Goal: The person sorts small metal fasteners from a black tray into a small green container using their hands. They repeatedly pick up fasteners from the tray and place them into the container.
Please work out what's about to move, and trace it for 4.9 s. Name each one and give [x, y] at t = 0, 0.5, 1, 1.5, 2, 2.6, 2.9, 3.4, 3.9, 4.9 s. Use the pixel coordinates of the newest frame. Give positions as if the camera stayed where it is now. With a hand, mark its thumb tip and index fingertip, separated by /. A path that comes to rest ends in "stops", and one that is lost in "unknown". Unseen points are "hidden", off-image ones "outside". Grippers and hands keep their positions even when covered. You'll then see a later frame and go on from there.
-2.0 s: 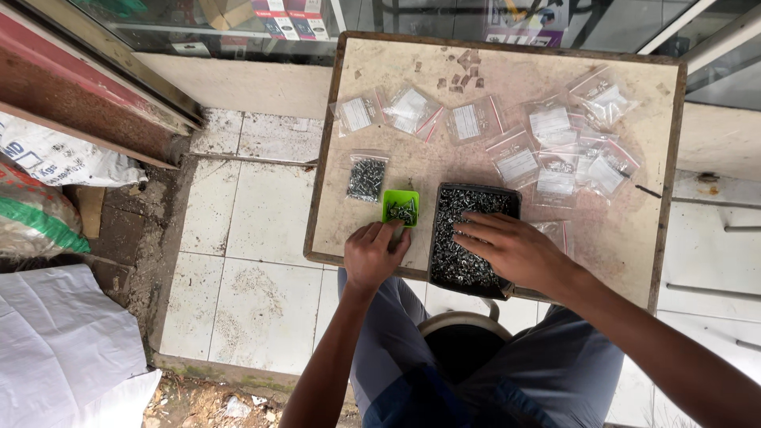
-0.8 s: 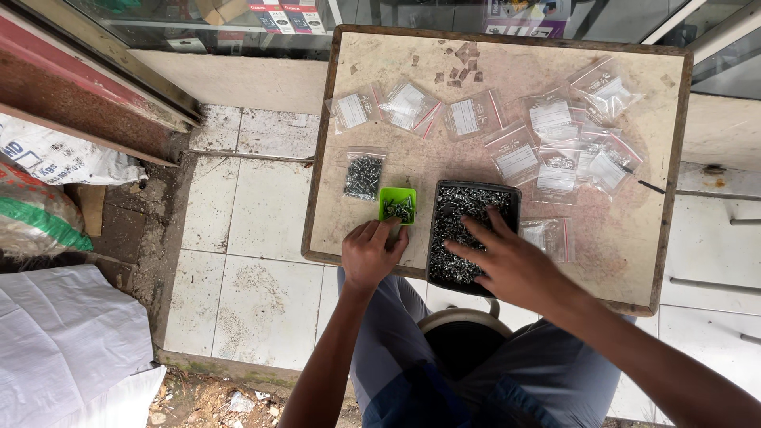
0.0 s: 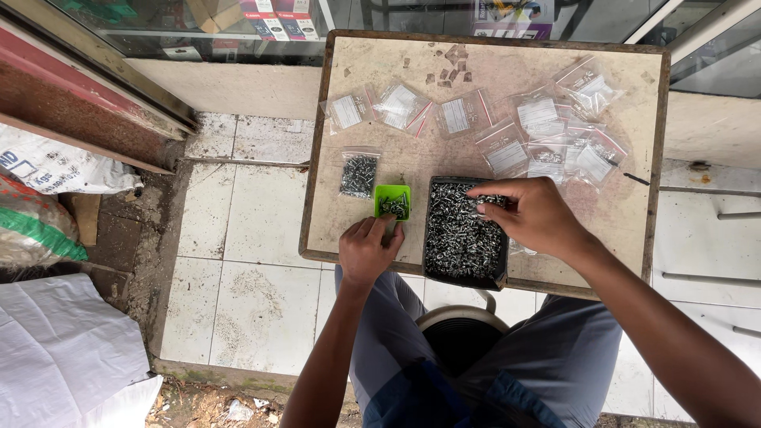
small green container: [392, 202] [392, 202] [392, 202] [392, 202] [392, 202] [392, 202] [392, 202] [393, 205] [394, 206] [402, 217]
left hand: [398, 223]/[394, 217] [398, 222]/[394, 218] [398, 222]/[394, 217] [398, 221]/[394, 217] [399, 221]/[394, 216] [398, 221]/[394, 216] [398, 221]/[394, 216] [398, 223]/[396, 221] [401, 224]/[398, 222] [412, 237]/[404, 232]
right hand: [486, 209]/[472, 197] [483, 212]/[463, 200] [469, 235]/[458, 215] [491, 237]/[464, 220] [473, 216]/[461, 208] [478, 204]/[473, 197] [474, 211]/[469, 209] [480, 211]/[473, 202] [478, 216]/[471, 211] [453, 211]/[449, 204]

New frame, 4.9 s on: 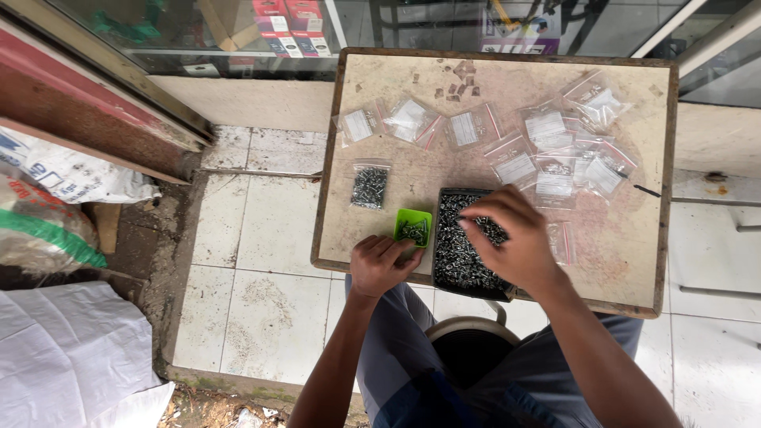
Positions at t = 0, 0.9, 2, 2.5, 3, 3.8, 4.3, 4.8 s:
right hand: [463, 223]/[459, 215] [457, 209]/[456, 210] [470, 237]/[464, 238] [494, 236]/[487, 231] [457, 226]/[456, 227] [446, 221]/[437, 209] [498, 218]/[495, 208] [496, 231]/[486, 228]

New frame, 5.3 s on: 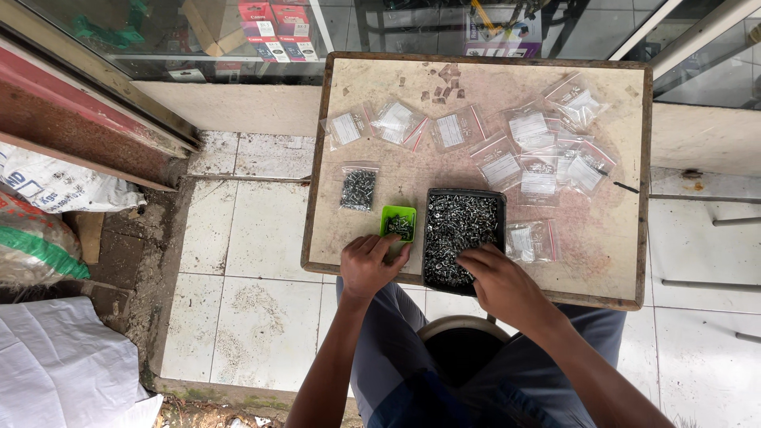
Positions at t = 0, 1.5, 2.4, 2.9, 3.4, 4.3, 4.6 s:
left hand: [408, 243]/[400, 237] [406, 241]/[401, 240] [457, 226]/[457, 222] [471, 245]/[487, 233] [479, 248]/[491, 234] [484, 286]/[485, 274] [491, 292]/[485, 290]
right hand: [482, 275]/[454, 264] [476, 223]/[463, 221] [527, 219]/[515, 216] stops

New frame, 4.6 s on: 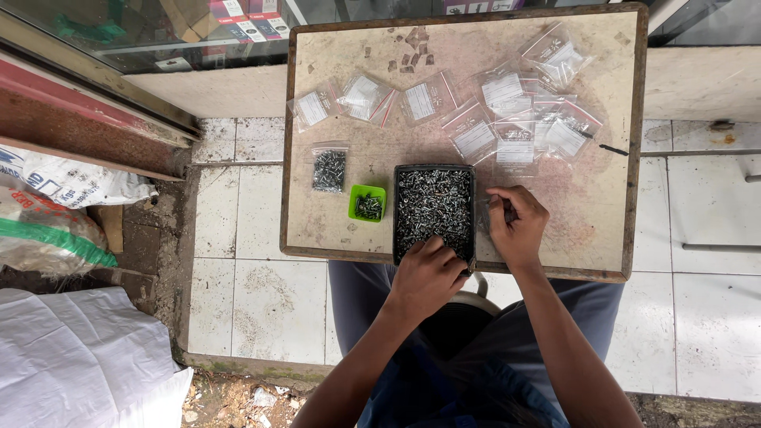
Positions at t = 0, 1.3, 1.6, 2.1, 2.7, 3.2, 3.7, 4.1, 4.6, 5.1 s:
black tray of metal fasteners: [434, 218] [432, 219] [433, 219] [432, 219] [434, 211] [433, 199] [445, 201] [453, 207] [459, 213] [458, 215]
left hand: [465, 268]/[458, 266] [467, 276]/[456, 269] [466, 278]/[455, 268] [457, 268]/[458, 268] [475, 268]/[456, 272] [478, 258]/[461, 249] [425, 237]/[437, 233] [432, 241]/[441, 229] [436, 242]/[445, 232] [446, 266]/[454, 264]
right hand: [500, 192]/[488, 191] [500, 193]/[486, 190] [498, 194]/[485, 192] [500, 195]/[485, 192] [481, 239]/[476, 211] [488, 234]/[492, 202] [469, 242]/[483, 230] [476, 249]/[495, 231] [484, 248]/[501, 237] [482, 264]/[499, 251]

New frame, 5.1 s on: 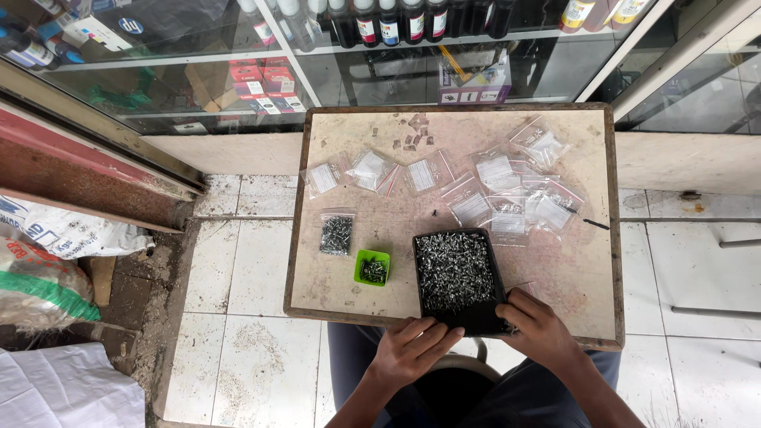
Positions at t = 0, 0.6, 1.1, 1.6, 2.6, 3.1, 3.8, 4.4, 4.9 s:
black tray of metal fasteners: [460, 282] [486, 279] stops
left hand: [451, 333]/[459, 331] [468, 319]/[459, 305] [424, 244]/[422, 246] [437, 218]/[432, 208] [481, 285]/[473, 273] [489, 333]/[470, 328] stops
right hand: [484, 329]/[499, 317] [505, 327]/[524, 323] [508, 318]/[521, 315] [503, 320]/[517, 314] [495, 322]/[514, 315] [497, 324]/[514, 312] [502, 324]/[511, 312] [515, 306]/[511, 294] [506, 273]/[508, 266]

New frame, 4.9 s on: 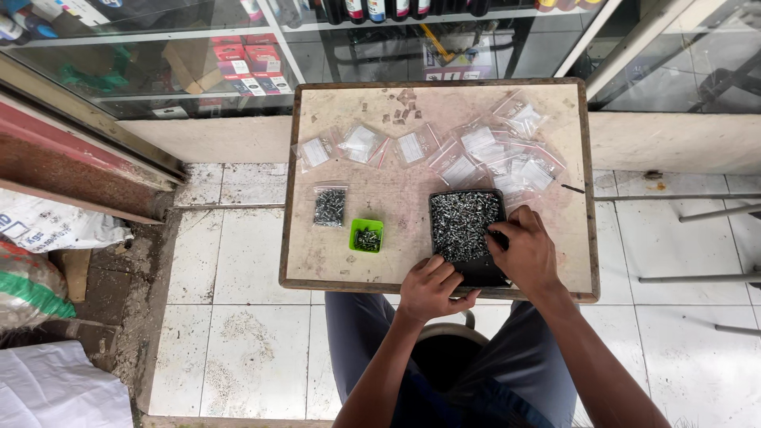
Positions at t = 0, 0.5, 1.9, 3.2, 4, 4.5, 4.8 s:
right hand: [490, 237]/[492, 230] [489, 238]/[488, 233] [384, 200]/[379, 198] [465, 228]/[448, 214] [498, 244]/[462, 231] [486, 253]/[451, 236] [481, 246]/[448, 223]

